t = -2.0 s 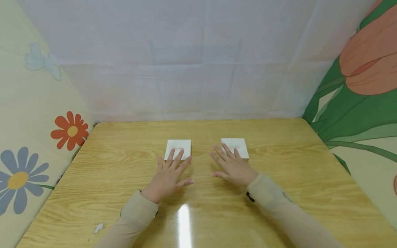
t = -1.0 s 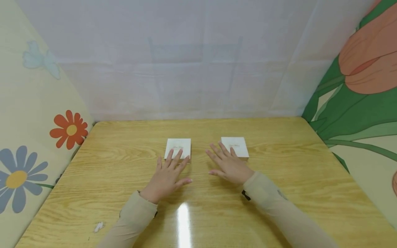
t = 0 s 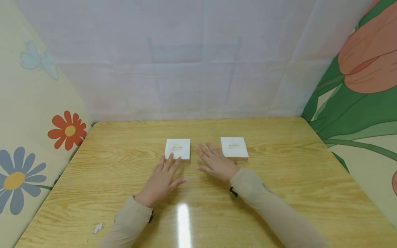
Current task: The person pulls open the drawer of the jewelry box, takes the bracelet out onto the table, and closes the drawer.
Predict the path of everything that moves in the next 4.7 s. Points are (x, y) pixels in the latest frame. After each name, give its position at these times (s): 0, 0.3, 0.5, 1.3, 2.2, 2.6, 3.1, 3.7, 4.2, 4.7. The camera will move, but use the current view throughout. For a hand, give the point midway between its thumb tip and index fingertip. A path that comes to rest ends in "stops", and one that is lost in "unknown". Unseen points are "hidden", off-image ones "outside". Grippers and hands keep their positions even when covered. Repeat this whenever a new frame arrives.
left hand: (183, 170) (181, 169) (181, 169) (173, 165) (170, 165) (173, 167) (177, 165) (181, 163) (181, 165) (180, 168)

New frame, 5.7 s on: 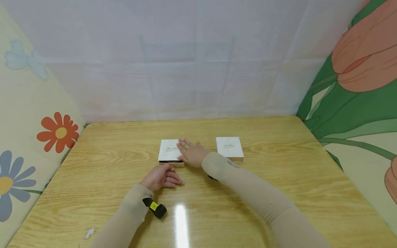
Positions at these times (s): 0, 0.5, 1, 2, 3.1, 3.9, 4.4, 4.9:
left hand: (175, 170) (174, 171) (174, 172) (173, 174) (173, 177) (173, 178) stops

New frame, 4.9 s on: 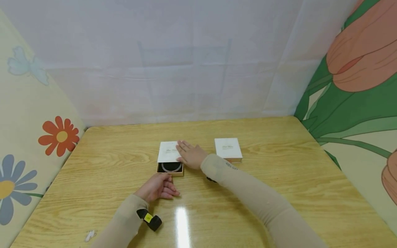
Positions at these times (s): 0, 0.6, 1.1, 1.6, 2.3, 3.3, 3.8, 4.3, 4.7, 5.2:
left hand: (171, 181) (172, 182) (171, 183) (171, 183) (171, 184) (170, 186) (171, 187) stops

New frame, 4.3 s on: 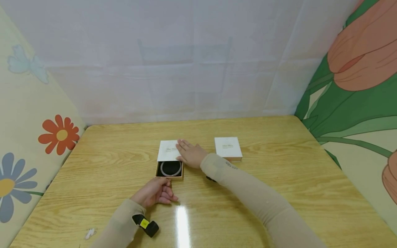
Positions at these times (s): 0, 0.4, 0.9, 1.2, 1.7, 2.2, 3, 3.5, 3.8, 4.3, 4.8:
left hand: (171, 186) (171, 187) (171, 188) (171, 189) (171, 187) (165, 179) (172, 171) (173, 168) (175, 170) stops

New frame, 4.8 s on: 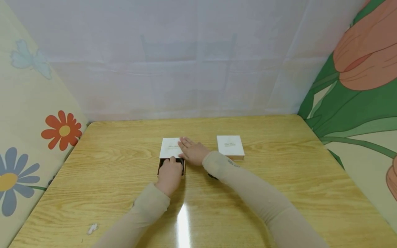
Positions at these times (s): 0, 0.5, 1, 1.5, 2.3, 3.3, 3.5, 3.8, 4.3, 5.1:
pale pink bangle bracelet: (172, 165) (172, 165) (172, 164) (170, 163) (166, 162) (160, 157) (158, 157) (156, 156) (151, 155) (144, 155)
left hand: (178, 171) (178, 172) (177, 171) (175, 168) (166, 160) (156, 155) (154, 156) (151, 155) (146, 156) (139, 156)

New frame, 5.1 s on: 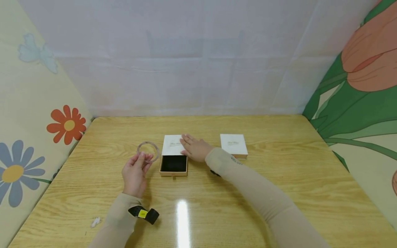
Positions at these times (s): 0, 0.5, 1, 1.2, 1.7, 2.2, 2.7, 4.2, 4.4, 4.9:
pale pink bangle bracelet: (148, 152) (147, 153) (147, 155) (146, 156) (145, 157) (146, 159) (144, 162) stops
left hand: (143, 153) (143, 154) (143, 155) (142, 156) (142, 156) (142, 159) (141, 164) (139, 171) stops

